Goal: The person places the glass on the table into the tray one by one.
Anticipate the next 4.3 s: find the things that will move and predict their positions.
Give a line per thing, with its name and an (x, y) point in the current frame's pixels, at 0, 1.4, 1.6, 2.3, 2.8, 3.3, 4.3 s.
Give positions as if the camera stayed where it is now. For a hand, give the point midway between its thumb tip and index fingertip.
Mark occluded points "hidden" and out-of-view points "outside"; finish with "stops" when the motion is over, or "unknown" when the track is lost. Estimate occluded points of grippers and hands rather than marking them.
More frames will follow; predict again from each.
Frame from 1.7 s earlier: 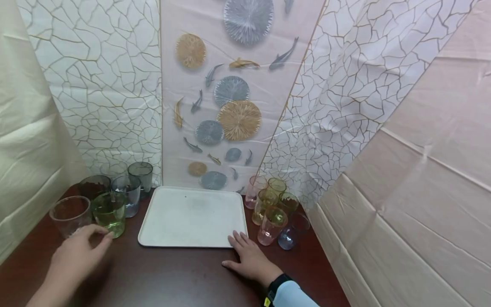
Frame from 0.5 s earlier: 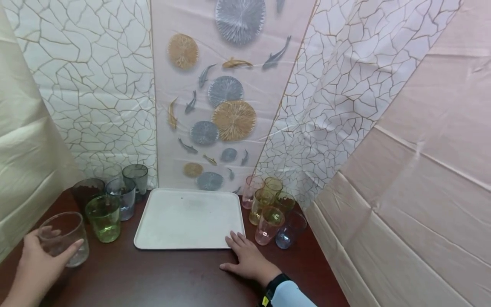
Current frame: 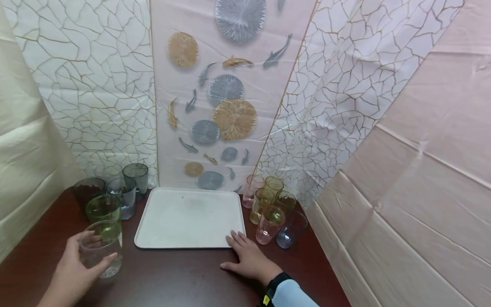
clear glass: (102, 250) (159, 184) (160, 183) (163, 183) (163, 183) (164, 179) (164, 179)
left hand: (112, 242) (163, 181) (165, 178) (166, 176) (167, 179) (163, 192) (102, 223)

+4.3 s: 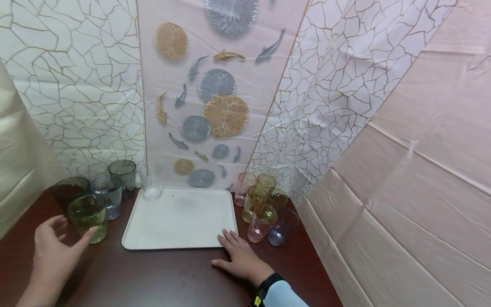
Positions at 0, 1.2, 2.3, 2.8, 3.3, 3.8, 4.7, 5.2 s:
green glass: (89, 218) (112, 219) (146, 197) stops
dark gray glass: (71, 193) (71, 193) (71, 193) (71, 193) (71, 193) (71, 193) (70, 201) (68, 216)
left hand: (86, 223) (118, 215) (149, 194) (149, 195) (144, 204) (82, 211) (77, 199) (79, 211)

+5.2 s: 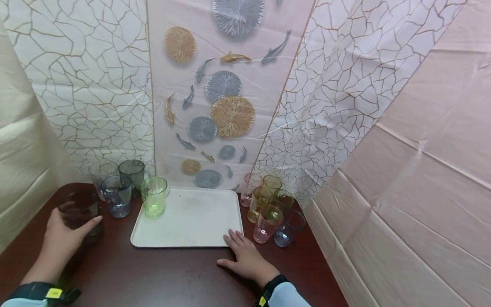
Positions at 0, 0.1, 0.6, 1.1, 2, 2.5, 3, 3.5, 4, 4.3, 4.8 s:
dark gray glass: (81, 213) (90, 217) (130, 215) (146, 215) stops
left hand: (90, 209) (101, 209) (138, 211) (154, 211) (151, 217) (153, 227) stops

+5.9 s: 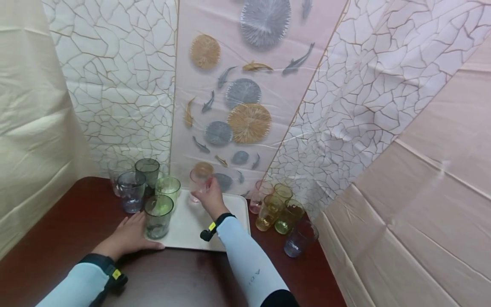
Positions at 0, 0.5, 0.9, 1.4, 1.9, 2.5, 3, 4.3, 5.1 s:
blue glass: (301, 239) (301, 239) (301, 239) (301, 239) (301, 239) (301, 239) (303, 238) (219, 213) (195, 199)
right hand: (206, 184) (200, 182) (202, 184) (224, 218) (272, 245) (312, 238) (305, 233) (223, 209) (199, 197)

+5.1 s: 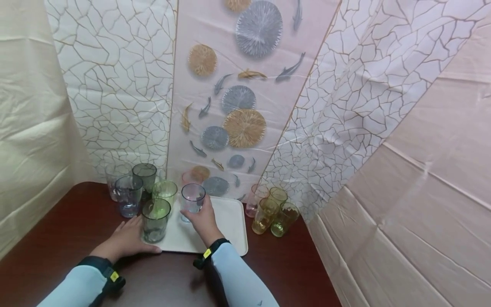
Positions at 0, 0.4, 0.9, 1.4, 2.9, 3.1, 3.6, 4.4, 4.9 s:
green glass: (285, 219) (285, 219) (285, 219) (285, 219) (286, 219) (286, 219) (288, 223) (256, 231) (219, 225)
right hand: (196, 200) (195, 202) (203, 206) (244, 225) (295, 214) (293, 214) (298, 219) (261, 225) (224, 219)

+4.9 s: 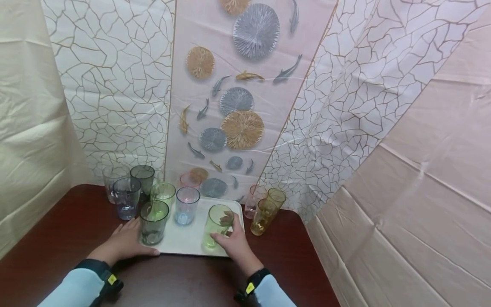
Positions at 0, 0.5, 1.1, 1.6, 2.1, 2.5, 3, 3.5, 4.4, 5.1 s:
green glass: (217, 227) (191, 223) (182, 228) stops
amber yellow glass: (264, 217) (264, 217) (264, 217) (264, 217) (264, 217) (264, 217) (263, 215) (264, 215) (233, 200) (211, 190)
right hand: (223, 220) (197, 216) (188, 221) (187, 224) (234, 225) (267, 227) (269, 214) (269, 212) (243, 195) (221, 187)

